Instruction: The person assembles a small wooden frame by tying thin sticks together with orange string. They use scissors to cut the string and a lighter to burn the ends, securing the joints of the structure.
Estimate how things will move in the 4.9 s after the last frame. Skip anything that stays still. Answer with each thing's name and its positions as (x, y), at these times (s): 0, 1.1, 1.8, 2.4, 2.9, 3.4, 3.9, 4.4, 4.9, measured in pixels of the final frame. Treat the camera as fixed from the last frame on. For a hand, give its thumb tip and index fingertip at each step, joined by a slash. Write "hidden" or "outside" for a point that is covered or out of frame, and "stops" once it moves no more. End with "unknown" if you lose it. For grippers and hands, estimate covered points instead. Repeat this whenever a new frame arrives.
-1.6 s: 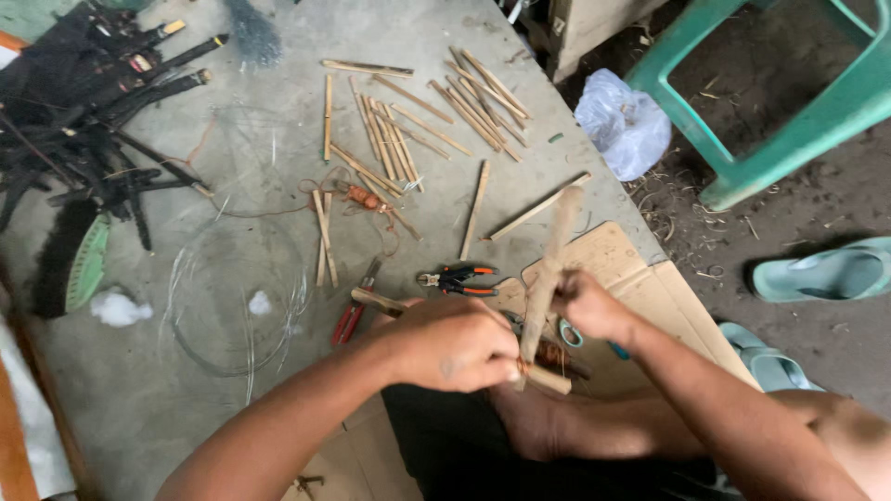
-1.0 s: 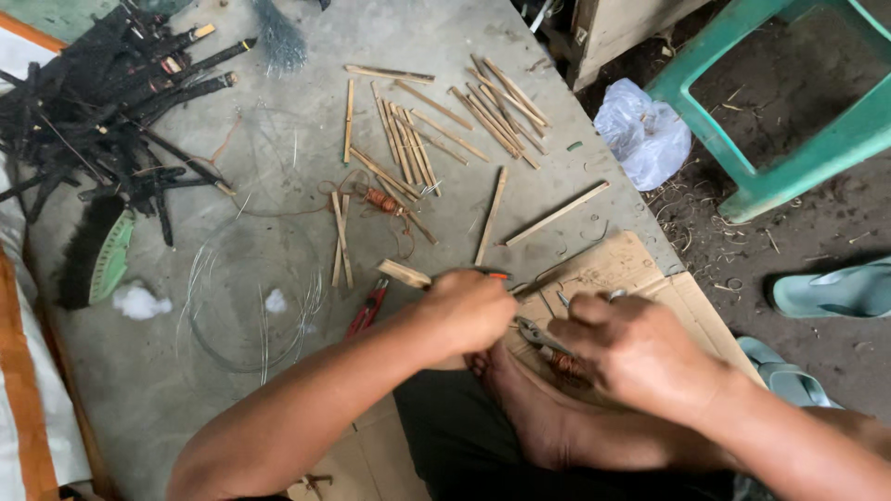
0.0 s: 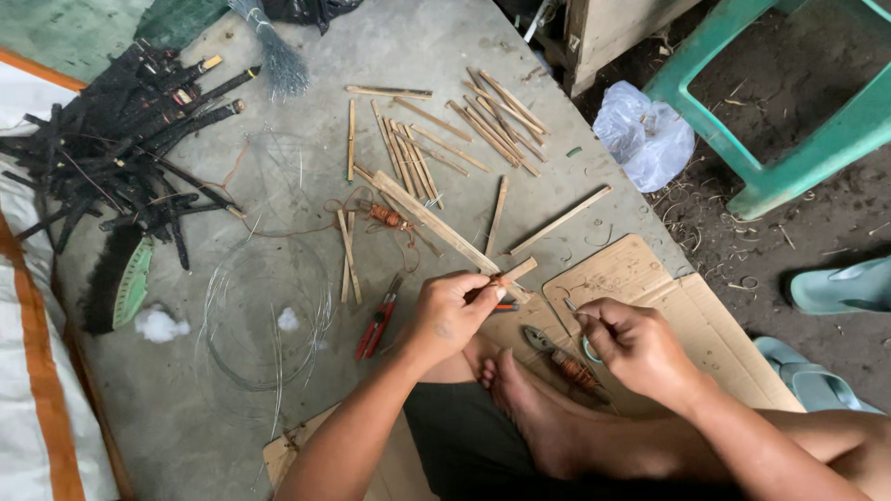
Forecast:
crossed wooden sticks tied with orange string: (480, 264) (482, 270) (526, 305) (497, 277) (525, 307) (514, 293) (499, 286) (520, 318) (509, 319)
left hand: (498, 289)/(497, 280) (507, 309)/(499, 308) (548, 351)/(540, 350) (521, 302)/(514, 302) (547, 352)/(538, 353) (520, 299)/(526, 307) (521, 308)/(517, 311) (538, 351)/(534, 350) (510, 322)/(518, 325)
right hand: (589, 325)/(583, 322) (587, 364)/(575, 343) (545, 310)/(537, 308) (534, 349)/(529, 336) (560, 307)/(553, 306) (538, 317)/(531, 323) (542, 333)/(541, 325) (558, 326)/(550, 317) (541, 323)/(540, 322)

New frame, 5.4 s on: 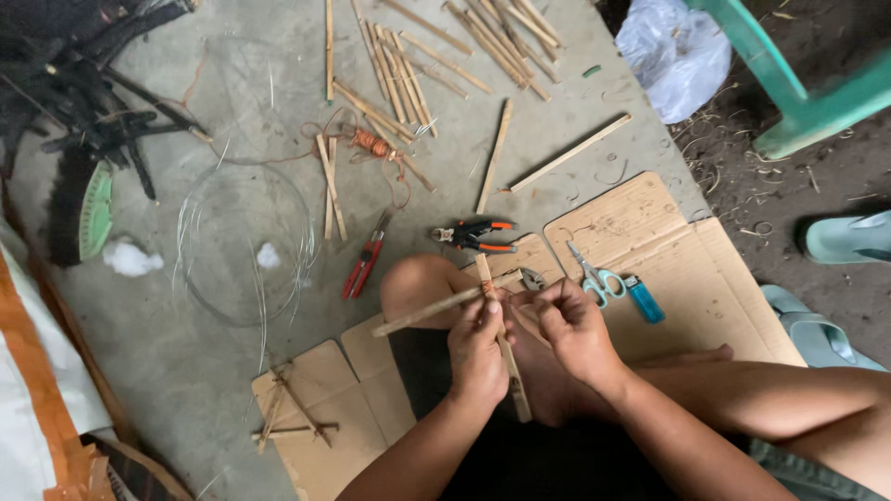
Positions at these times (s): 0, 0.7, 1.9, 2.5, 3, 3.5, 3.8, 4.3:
crossed wooden sticks tied with orange string: (487, 292) (493, 310) (485, 256) (503, 270) (488, 286) (473, 355) (484, 353) (478, 349)
left hand: (491, 304)/(499, 293) (511, 322)/(518, 315) (487, 253)/(483, 250) (504, 267)/(504, 263) (482, 276)/(486, 264) (464, 352)/(478, 318) (469, 357)/(469, 355) (463, 350)/(457, 353)
right hand: (539, 300)/(536, 306) (524, 315)/(526, 310) (525, 259)/(524, 258) (506, 270)/(506, 259) (485, 279)/(483, 278) (476, 359)/(476, 356) (487, 360)/(482, 356) (479, 348)/(481, 338)

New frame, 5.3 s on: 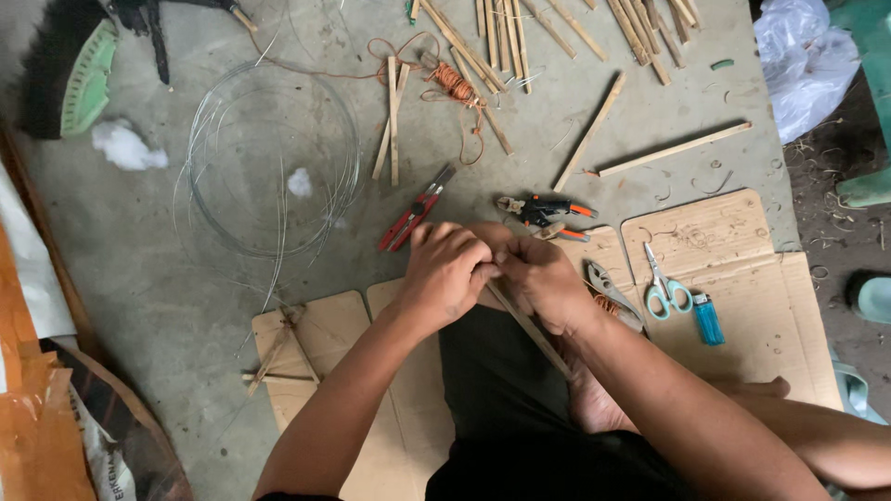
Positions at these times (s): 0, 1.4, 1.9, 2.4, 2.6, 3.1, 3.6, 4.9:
crossed wooden sticks tied with orange string: (504, 295) (505, 276) (498, 286) (481, 279) (472, 294) (504, 284) (489, 308) (485, 265)
spool of orange string: (607, 305) (607, 305) (607, 305) (602, 280) (563, 259) (558, 252) stops
left hand: (496, 271)/(486, 261) (480, 262)/(475, 265) (488, 279)/(477, 287) (462, 273)/(459, 281) (462, 296)/(461, 304) (504, 326)/(494, 326) (475, 298)/(474, 304) (476, 277)/(485, 268)
right hand: (499, 255)/(496, 264) (514, 310)/(507, 299) (507, 325)/(502, 316) (507, 319)/(494, 297) (510, 325)/(497, 308) (504, 316)/(517, 319) (502, 311)/(518, 316) (500, 310)/(494, 301)

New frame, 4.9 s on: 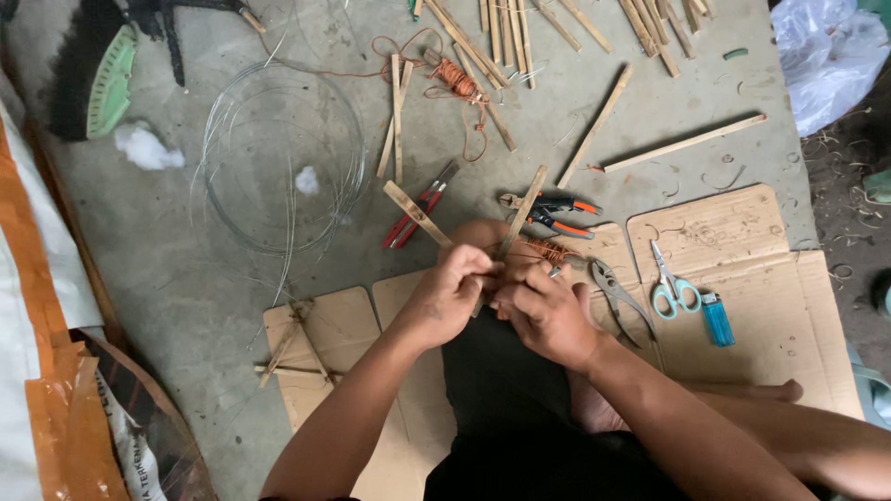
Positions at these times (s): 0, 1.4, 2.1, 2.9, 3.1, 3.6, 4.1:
crossed wooden sticks tied with orange string: (487, 262) (490, 269) (491, 269) (488, 279) (486, 280) (499, 288) (498, 272)
left hand: (479, 274)/(488, 265) (477, 276)/(475, 252) (478, 279)/(477, 283) (467, 285)/(464, 293) (459, 282)/(460, 288) (482, 284)/(487, 290) (491, 275)/(488, 287)
right hand: (502, 307)/(496, 298) (506, 279)/(500, 282) (508, 275)/(509, 276) (513, 284)/(524, 288) (512, 280)/(524, 284) (529, 251)/(534, 263) (522, 262)/(522, 265)

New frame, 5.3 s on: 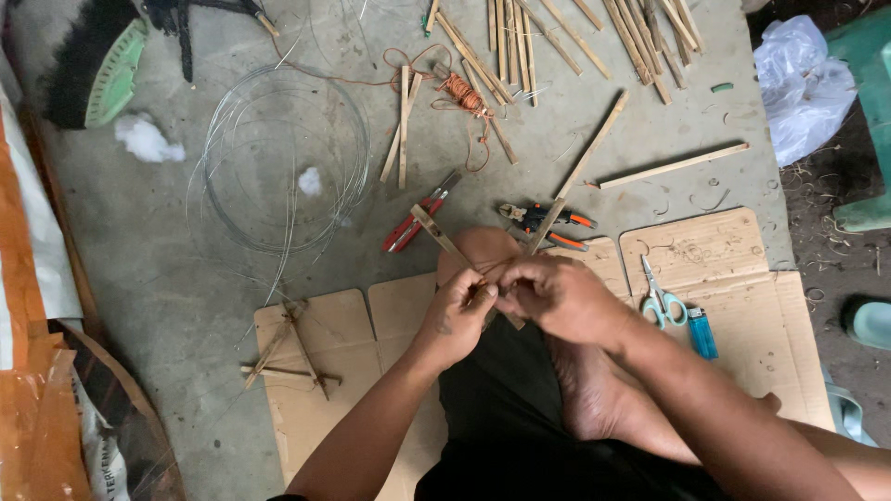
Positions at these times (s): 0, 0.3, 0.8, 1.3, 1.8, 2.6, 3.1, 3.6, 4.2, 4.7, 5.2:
crossed wooden sticks tied with orange string: (490, 276) (488, 280) (494, 284) (498, 289) (498, 289) (496, 283) (493, 284) (493, 278) (499, 288) (496, 301) (500, 297)
left hand: (494, 287)/(495, 292) (492, 288)/(490, 296) (495, 303)/(514, 289) (497, 300)/(494, 291) (490, 291)/(489, 282) (496, 304)/(473, 271) (493, 299)/(465, 288) (493, 278)/(492, 277) (481, 291)/(478, 294) (492, 290)/(495, 300) (491, 283)/(488, 298)
right hand: (513, 293)/(496, 278) (493, 305)/(492, 293) (506, 326)/(500, 318) (513, 294)/(510, 287) (505, 301)/(499, 302) (508, 285)/(503, 288) (503, 282)/(495, 288) (501, 275)/(493, 281) (524, 296)/(534, 298) (515, 310)/(536, 316) (523, 304)/(551, 324)

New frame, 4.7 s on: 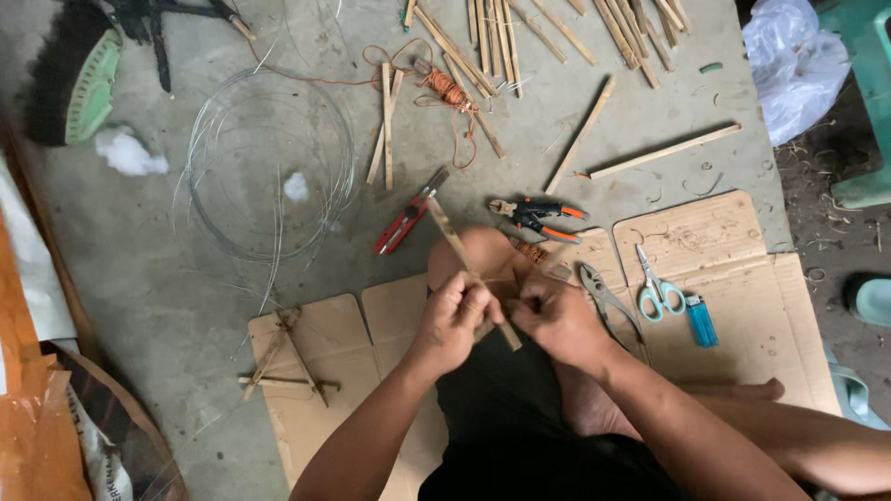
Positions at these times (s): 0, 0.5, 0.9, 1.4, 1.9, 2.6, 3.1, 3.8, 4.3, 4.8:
crossed wooden sticks tied with orange string: (487, 299) (492, 295) (492, 292) (483, 290) (532, 224) (578, 235) (548, 260) (571, 279) (556, 246) (549, 220)
scissors with light teal handles: (654, 289) (654, 289) (654, 289) (654, 289) (654, 289) (654, 289) (654, 289) (640, 282) (630, 277) (665, 295)
left hand: (483, 288)/(487, 298) (482, 281)/(480, 296) (478, 282)/(481, 292) (482, 323)/(467, 298) (504, 256)/(506, 232) (558, 257)/(571, 206) (563, 271)/(582, 214) (597, 268)/(588, 263) (581, 227)/(569, 230) (584, 205)/(575, 198)
right hand: (508, 308)/(529, 313) (516, 302)/(544, 320) (511, 308)/(516, 307) (491, 318)/(485, 297) (571, 263)/(560, 245) (657, 155)/(640, 137) (596, 300)/(571, 256) (624, 266)/(621, 258) (638, 287)/(637, 282) (635, 306)/(623, 272)

